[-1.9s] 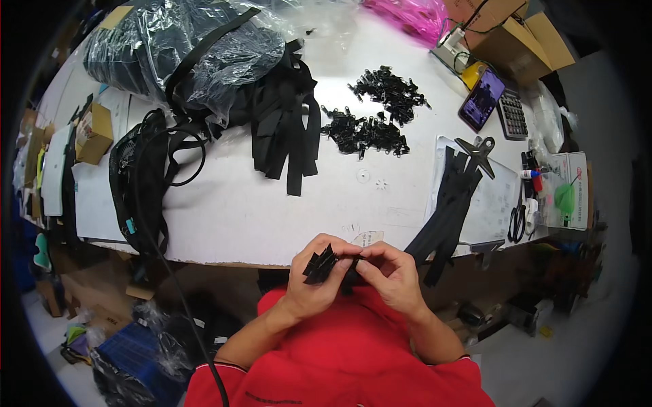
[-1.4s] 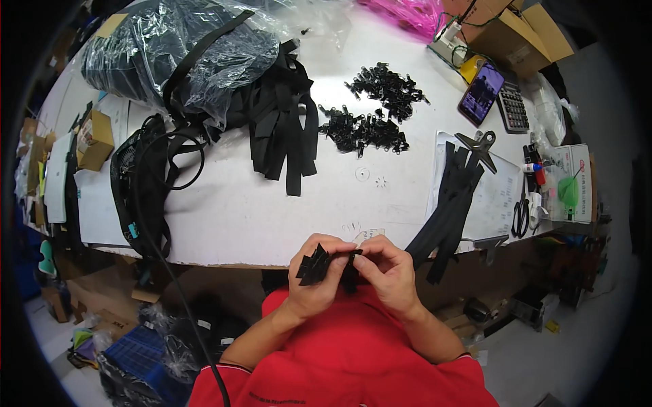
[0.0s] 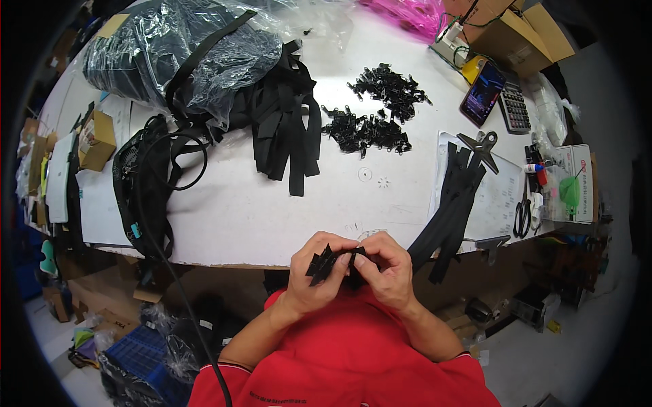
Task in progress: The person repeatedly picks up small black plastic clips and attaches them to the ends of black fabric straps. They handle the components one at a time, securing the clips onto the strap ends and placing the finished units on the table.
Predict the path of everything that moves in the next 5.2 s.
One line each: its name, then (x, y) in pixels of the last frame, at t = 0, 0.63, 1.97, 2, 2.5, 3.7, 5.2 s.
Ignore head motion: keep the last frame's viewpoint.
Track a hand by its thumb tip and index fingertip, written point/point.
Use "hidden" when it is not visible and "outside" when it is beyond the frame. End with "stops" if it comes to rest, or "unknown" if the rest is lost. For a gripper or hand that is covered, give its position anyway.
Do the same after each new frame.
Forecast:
bundle of black fabric straps: (322, 265) (323, 269) (333, 249) (331, 251) (274, 241) (314, 260) (321, 252)
black fabric strap: (354, 267) (352, 266) (362, 252) (365, 250) (351, 275) hidden hidden
black fabric strap: hidden hidden hidden hidden hidden (337, 267) (360, 269)
left hand: (347, 253)/(354, 245) (343, 255)/(347, 247) (356, 262)/(361, 253) (355, 265)/(359, 256) (312, 250)/(303, 233) (333, 251)/(330, 250) (355, 259)/(355, 252)
right hand: (355, 259)/(359, 256) (352, 260)/(359, 257) (384, 237)/(382, 219) (389, 233)/(387, 215) (384, 274)/(382, 260) (372, 170)/(371, 169) (377, 254)/(373, 239)

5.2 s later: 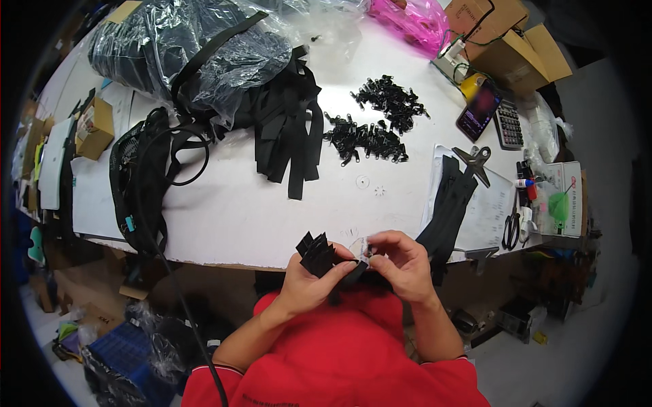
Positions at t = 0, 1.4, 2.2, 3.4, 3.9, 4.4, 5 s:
bundle of black fabric straps: (317, 255) (322, 260) (322, 266) (322, 269) (319, 265) (315, 267) (325, 241)
black fabric strap: (354, 274) (356, 277) (353, 275) (353, 269) (350, 270) (346, 273) (435, 238)
left hand: (350, 264)/(350, 257) (354, 267)/(352, 259) (350, 262)/(354, 252) (346, 261)/(353, 252) (343, 260)/(350, 251) (339, 261)/(341, 259) (342, 247)/(351, 233)
right hand: (372, 260)/(369, 245) (366, 267)/(371, 255) (361, 279)/(369, 274) (353, 267)/(358, 263) (351, 265)/(355, 263) (352, 265)/(359, 259) (442, 212)/(454, 197)

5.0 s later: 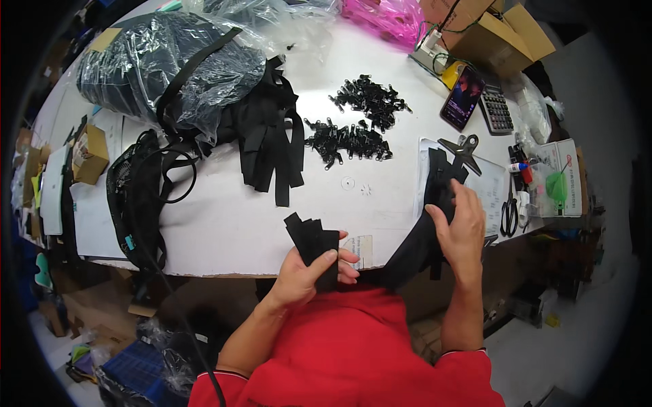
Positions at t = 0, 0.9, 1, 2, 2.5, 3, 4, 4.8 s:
bundle of black fabric straps: (316, 244) (311, 268) (308, 264) (289, 261) (303, 264) (310, 268) (299, 270) (296, 256)
small black plastic clip: hidden hidden hidden (364, 194) (346, 255) (348, 258) hidden hidden
left hand: (332, 249)/(342, 235) (327, 253)/(325, 252) (327, 253)/(324, 253) (321, 259)/(323, 254) (335, 262)/(332, 252) (336, 263)/(329, 255) (329, 259)/(335, 252) (328, 258)/(335, 249)
right hand: (430, 205)/(441, 189) (342, 224)/(342, 218) (344, 207)/(344, 201) (366, 202)/(369, 178) (351, 259)/(353, 225) (354, 262)/(355, 230) (344, 264)/(345, 257) (341, 262)/(341, 260)

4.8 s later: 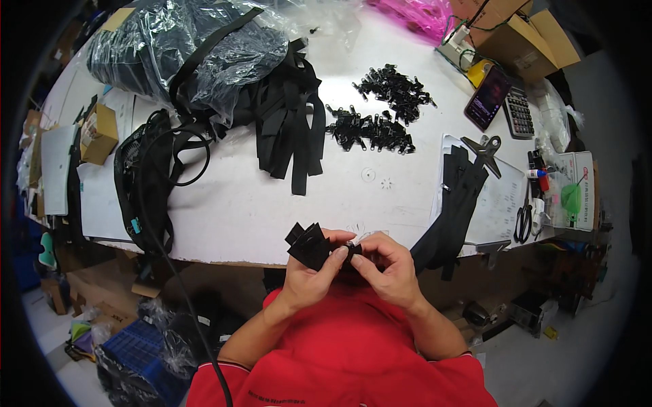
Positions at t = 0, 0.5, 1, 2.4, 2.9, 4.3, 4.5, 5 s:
bundle of black fabric straps: (310, 247) (316, 256) (321, 261) (330, 264) (320, 256) (324, 262) (331, 263) (315, 263)
black fabric strap: (349, 260) (353, 262) (352, 264) (424, 215) stops
black fabric strap: hidden hidden hidden hidden (345, 263) (358, 270) (358, 270) (350, 268)
small black plastic clip: hidden hidden hidden hidden (361, 140) (367, 252) (364, 255) hidden
left hand: (343, 252)/(351, 243) (346, 252)/(351, 241) (341, 251)/(347, 247) (349, 254)/(352, 238) (344, 250)/(342, 249) (353, 261)/(349, 249) (354, 262)/(349, 250) (344, 256)/(350, 247)
right hand: (356, 257)/(356, 254) (354, 255)/(356, 253) (352, 257)/(355, 255) (369, 253)/(365, 238) (365, 143)/(369, 136) (370, 260)/(365, 248) (368, 260)/(366, 250) (360, 261)/(360, 252)

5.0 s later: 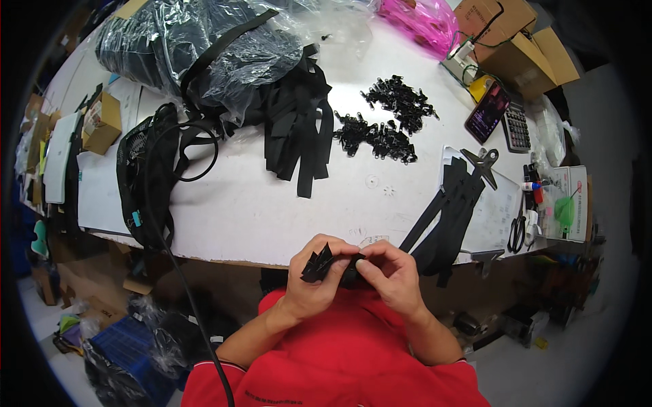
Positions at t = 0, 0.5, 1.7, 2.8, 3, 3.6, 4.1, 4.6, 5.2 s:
bundle of black fabric straps: (318, 265) (318, 257) (323, 264) (346, 270) (345, 271) (256, 266) (325, 285) (318, 286) (257, 271)
black fabric strap: (351, 271) (352, 269) (351, 266) (362, 252) (359, 250) (376, 257) hidden hidden hidden
left hand: (346, 258)/(353, 250) (347, 261)/(357, 252) (341, 256)/(348, 251) (363, 269)/(344, 256) (363, 271)/(342, 257) (288, 284)/(279, 271) (341, 281)/(339, 257) (341, 276)/(342, 261) (296, 257)/(294, 252)
right hand: (361, 264)/(361, 255) (359, 268)/(359, 266) (350, 262)/(355, 259) (385, 253)/(379, 239) (377, 256)/(374, 238) (457, 234)/(462, 218) (353, 279)/(349, 268) (354, 270)/(350, 262) (352, 156)/(353, 149)

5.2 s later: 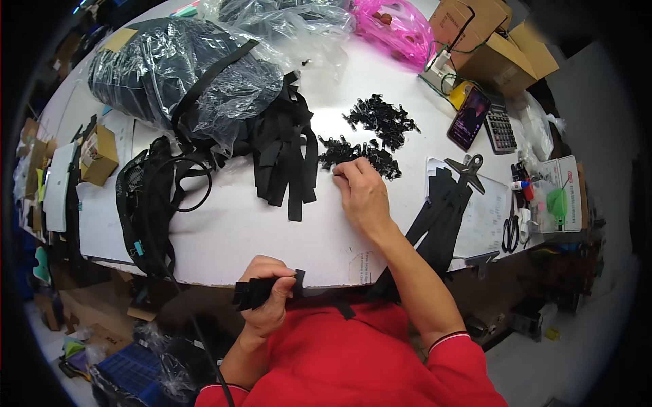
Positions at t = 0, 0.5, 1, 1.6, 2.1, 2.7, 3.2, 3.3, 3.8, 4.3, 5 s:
bundle of black fabric straps: (255, 293) (308, 281) (334, 284) (335, 284) (340, 284) (326, 280) (324, 282) (324, 281) (324, 283) (330, 291) (332, 303)
black fabric strap: (297, 284) (340, 286) (361, 288) (361, 289) (359, 290) (356, 289) (353, 291) (353, 288) stops
small black plastic clip: (335, 173) (364, 245) (368, 274) (365, 276) hidden hidden hidden hidden hidden hidden hidden
left hand: (290, 278)/(288, 274) (336, 279)/(336, 270) (357, 280)/(354, 269) (357, 280)/(353, 268) (355, 280)/(352, 267) (351, 278)/(358, 271) (349, 279)/(358, 270) (347, 277)/(356, 267) (346, 276)/(352, 268) (341, 276)/(349, 267) (339, 282)/(343, 272)
right hand: (338, 178)/(338, 171) (368, 246)/(361, 239) (369, 282)/(370, 268) (368, 283)/(367, 270) (368, 283)/(367, 272) (363, 281)/(362, 279) (362, 283)/(360, 282) (360, 280)/(360, 277) (354, 280)/(356, 277) (351, 276)/(353, 277) (344, 284)/(351, 279)

